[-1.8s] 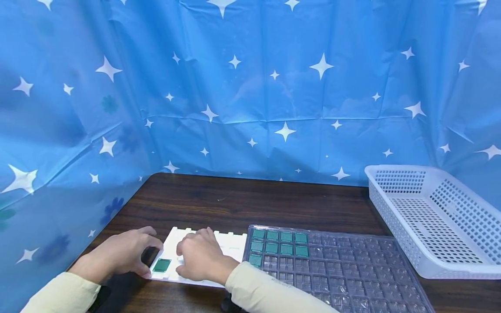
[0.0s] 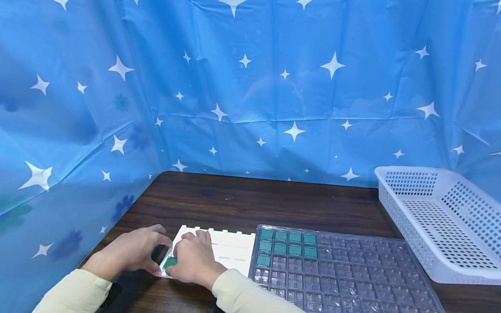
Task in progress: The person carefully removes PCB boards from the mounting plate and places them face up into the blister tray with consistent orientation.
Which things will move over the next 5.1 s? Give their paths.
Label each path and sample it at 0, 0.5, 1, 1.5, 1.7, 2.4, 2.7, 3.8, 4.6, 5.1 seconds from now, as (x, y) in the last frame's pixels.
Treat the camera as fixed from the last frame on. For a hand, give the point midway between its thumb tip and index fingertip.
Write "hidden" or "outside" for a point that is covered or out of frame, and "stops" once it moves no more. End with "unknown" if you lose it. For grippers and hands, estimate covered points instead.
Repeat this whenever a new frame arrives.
small green square PCB: (170, 263) (170, 262) (170, 262) (170, 259) (175, 254) (185, 249) (188, 250) (204, 254) (223, 257) (226, 257)
right hand: (168, 255) (169, 256) (168, 256) (167, 252) (169, 247) (179, 241) (181, 242) (198, 246) (214, 249) (218, 249)

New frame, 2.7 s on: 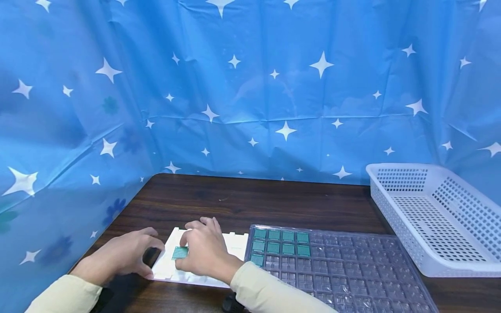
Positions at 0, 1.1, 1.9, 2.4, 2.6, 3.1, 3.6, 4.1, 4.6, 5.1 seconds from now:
small green square PCB: (180, 253) (197, 256) (216, 259) (220, 259) (222, 259) (231, 259) (241, 259) (252, 259) (266, 256) (271, 257)
right hand: (173, 245) (190, 249) (207, 251) (211, 251) (214, 251) (221, 251) (230, 252) (239, 250) (250, 247) (256, 249)

